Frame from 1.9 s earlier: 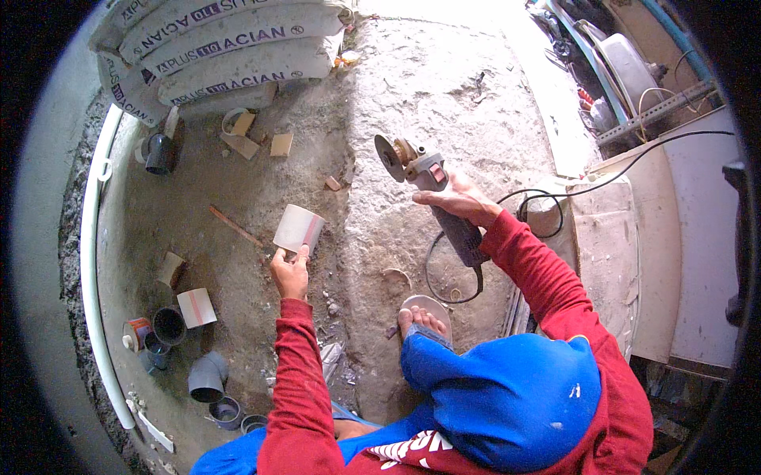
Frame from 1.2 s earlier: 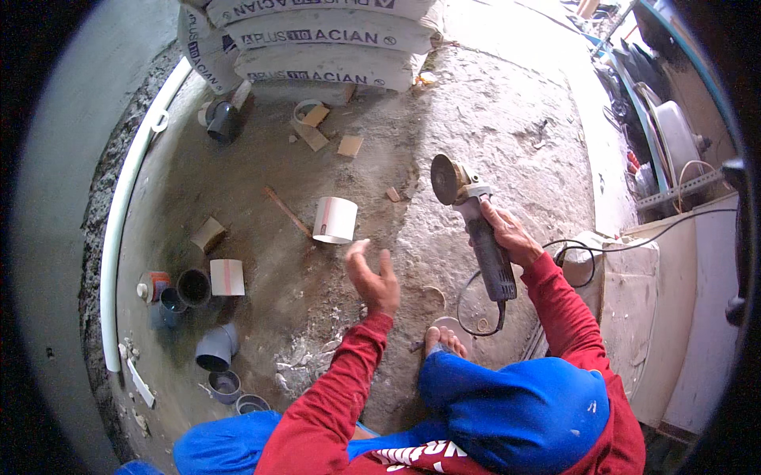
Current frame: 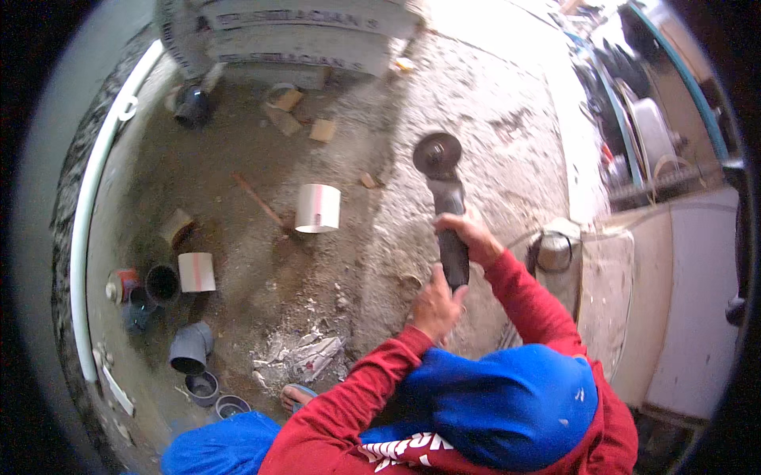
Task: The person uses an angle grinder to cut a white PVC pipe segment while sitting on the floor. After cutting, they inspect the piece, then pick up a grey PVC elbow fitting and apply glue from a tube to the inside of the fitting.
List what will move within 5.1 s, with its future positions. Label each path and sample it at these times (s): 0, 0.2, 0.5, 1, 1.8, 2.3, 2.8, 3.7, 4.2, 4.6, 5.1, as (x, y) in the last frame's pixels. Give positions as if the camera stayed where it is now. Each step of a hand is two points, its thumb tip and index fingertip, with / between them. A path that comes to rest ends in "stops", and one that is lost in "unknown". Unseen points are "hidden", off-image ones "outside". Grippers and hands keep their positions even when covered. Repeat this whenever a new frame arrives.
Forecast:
angle grinder: (447, 204) (465, 195) (462, 190) (457, 184) (457, 186) (451, 183) (461, 181) stops
left hand: (461, 288)/(441, 270) (396, 251)/(385, 251) (331, 237)/(316, 228) (322, 241)/(298, 225) (309, 238)/(287, 223) (311, 231)/(290, 220) (465, 232)/(401, 147) unknown
right hand: (436, 220)/(442, 210) (454, 205)/(453, 206) (453, 198)/(448, 200) (450, 191)/(444, 195) (440, 199)/(445, 195) (437, 208)/(458, 198) (452, 169)/(412, 205) unknown

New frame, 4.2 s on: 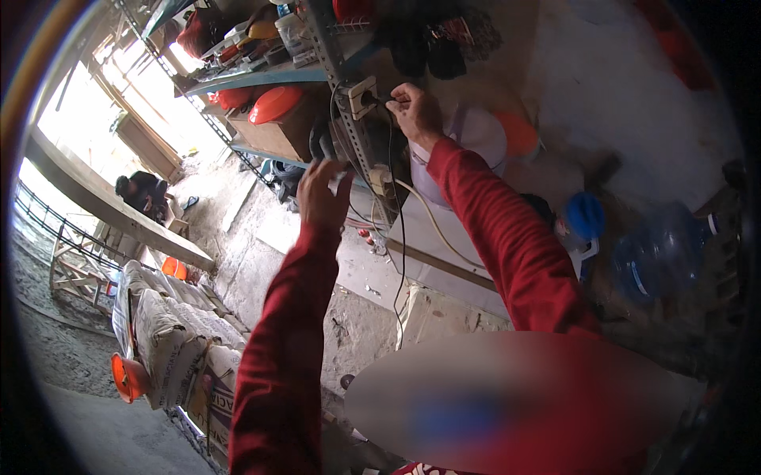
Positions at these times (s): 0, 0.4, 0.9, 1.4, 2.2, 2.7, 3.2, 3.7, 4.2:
black power plug with cord: (370, 99) (370, 98) (387, 109) (402, 220) (400, 474) (391, 411) (374, 402) (391, 408) hidden
left hand: (349, 177)/(341, 166) (356, 102)/(355, 90) (354, 92)/(357, 85) (436, 359)/(441, 328) outside outside outside outside outside
right hand: (385, 103)/(393, 97) (365, 102)/(369, 93) (389, 113)/(388, 88) (405, 238)/(379, 240) outside (397, 413)/(396, 408) (380, 397)/(378, 395) (363, 412)/(356, 411) (377, 469)/(374, 466)

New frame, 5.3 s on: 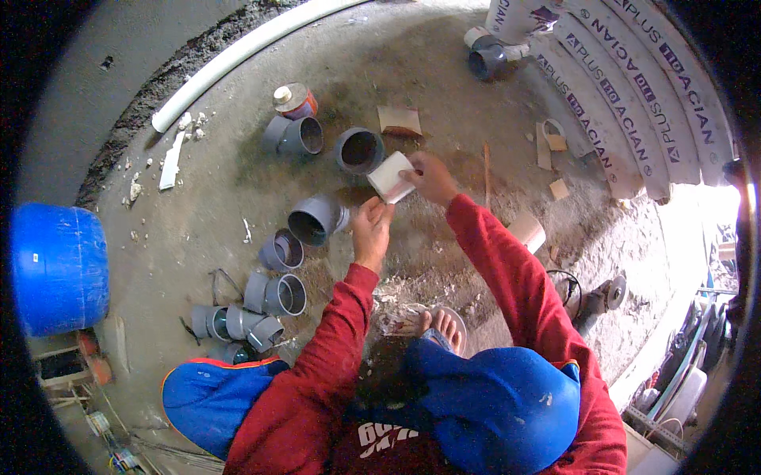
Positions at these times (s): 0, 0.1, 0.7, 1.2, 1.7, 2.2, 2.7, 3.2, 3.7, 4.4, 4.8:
short white PVC pipe piece: (394, 177) (407, 193) (442, 251) (416, 213) (410, 212) (452, 197) (434, 224) (431, 229) (434, 221) stops
left hand: (386, 202)/(381, 201) (389, 199)/(388, 198) (429, 205)/(429, 231) (372, 192)/(388, 195) (372, 216)/(391, 210) (425, 211)/(412, 204) (438, 217)/(431, 203) (425, 228)/(429, 211) (451, 236)/(423, 199) (449, 229)/(420, 203) (447, 233)/(417, 206)
right hand: (399, 172)/(406, 167) (410, 173)/(415, 175) (429, 226)/(425, 216) (467, 204)/(433, 210) (426, 232)/(426, 213) (468, 189)/(445, 196) (464, 197)/(461, 190) (477, 176)/(476, 196) (470, 166)/(466, 184) (463, 183)/(466, 189) (445, 202)/(450, 199)

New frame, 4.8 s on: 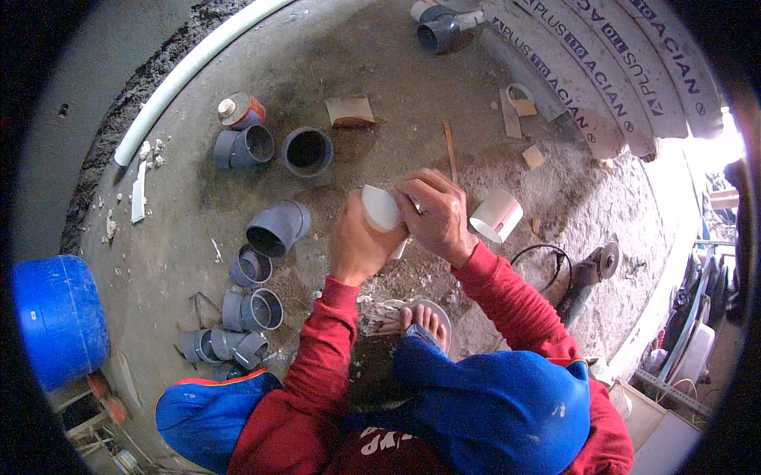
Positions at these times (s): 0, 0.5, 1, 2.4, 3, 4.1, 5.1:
short white PVC pipe piece: (383, 216) (400, 208) (424, 209) (375, 247) (404, 270) stops
glue can: (241, 112) (241, 112) (241, 112) (243, 100) (402, 156) stops
grey PVC elbow fitting: (307, 151) (307, 151) (307, 151) (307, 151) (307, 151) (307, 151) (293, 165)
left hand: (409, 225)/(373, 201) (384, 201)/(367, 175) (412, 207)/(416, 208) (402, 263)/(361, 234) (350, 235)/(334, 225) (289, 191)/(327, 180) (244, 180)/(240, 160)
right hand: (397, 194)/(403, 189) (416, 197)/(403, 195) (424, 213)/(429, 184) (231, 110)/(249, 75) (412, 177)/(407, 127) (362, 282)/(353, 257) (324, 216)/(301, 188)

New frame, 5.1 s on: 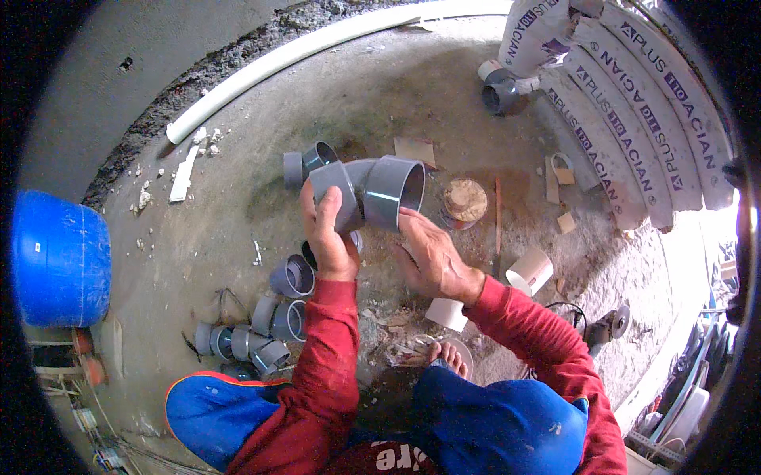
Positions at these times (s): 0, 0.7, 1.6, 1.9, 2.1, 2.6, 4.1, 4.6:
grey PVC elbow fitting: (366, 191) (371, 224) (347, 207) (353, 201) (353, 210) (386, 208) (377, 200) (375, 204)
left hand: (332, 191)/(325, 172) (366, 231)/(330, 191) (333, 207)/(295, 207) (350, 204)/(316, 204) (335, 209)/(317, 212) (334, 218)/(359, 203) (373, 222)/(312, 185) (361, 221)/(311, 179)
right hand: (396, 243)/(383, 213) (408, 219)/(392, 197) (404, 287)/(386, 270) (396, 227)/(382, 183) (397, 263)/(379, 235) (417, 195)/(405, 190) (398, 170)/(401, 175) (390, 185)/(383, 167)

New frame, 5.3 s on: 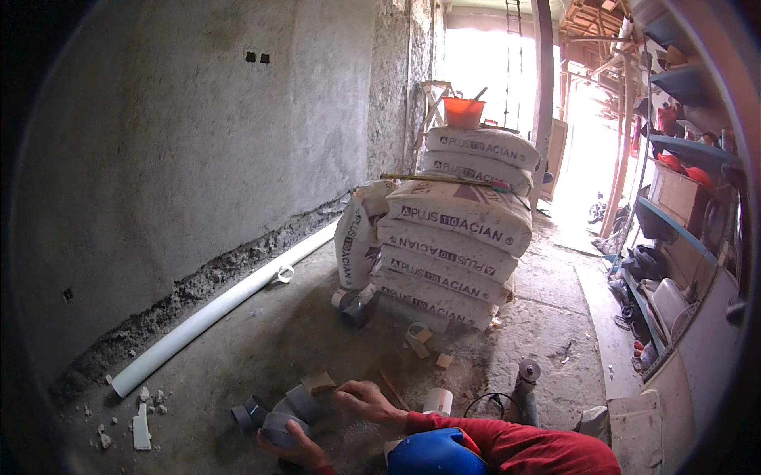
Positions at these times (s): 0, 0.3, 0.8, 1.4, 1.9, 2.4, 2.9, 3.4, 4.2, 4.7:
grey PVC elbow fitting: (290, 416) (307, 412) (315, 411) (310, 411) (306, 409) (313, 408) (312, 410) (309, 405) stops
left hand: (287, 424)/(262, 429) (281, 424)/(280, 425) (283, 425)/(289, 415) (284, 431)/(282, 419) (289, 423)/(274, 418) (278, 421)/(292, 407) (285, 425)/(279, 412) (288, 426)/(268, 415) (287, 423)/(278, 420) (290, 421)/(281, 421)
right hand: (336, 398)/(333, 397) (336, 427)/(331, 417) (342, 354)/(338, 334) (329, 413)/(328, 413) (326, 421)/(328, 411) (349, 403)/(337, 398) (334, 403)/(334, 406) (345, 396)/(337, 404) (337, 425)/(332, 413) (337, 393)/(331, 390)

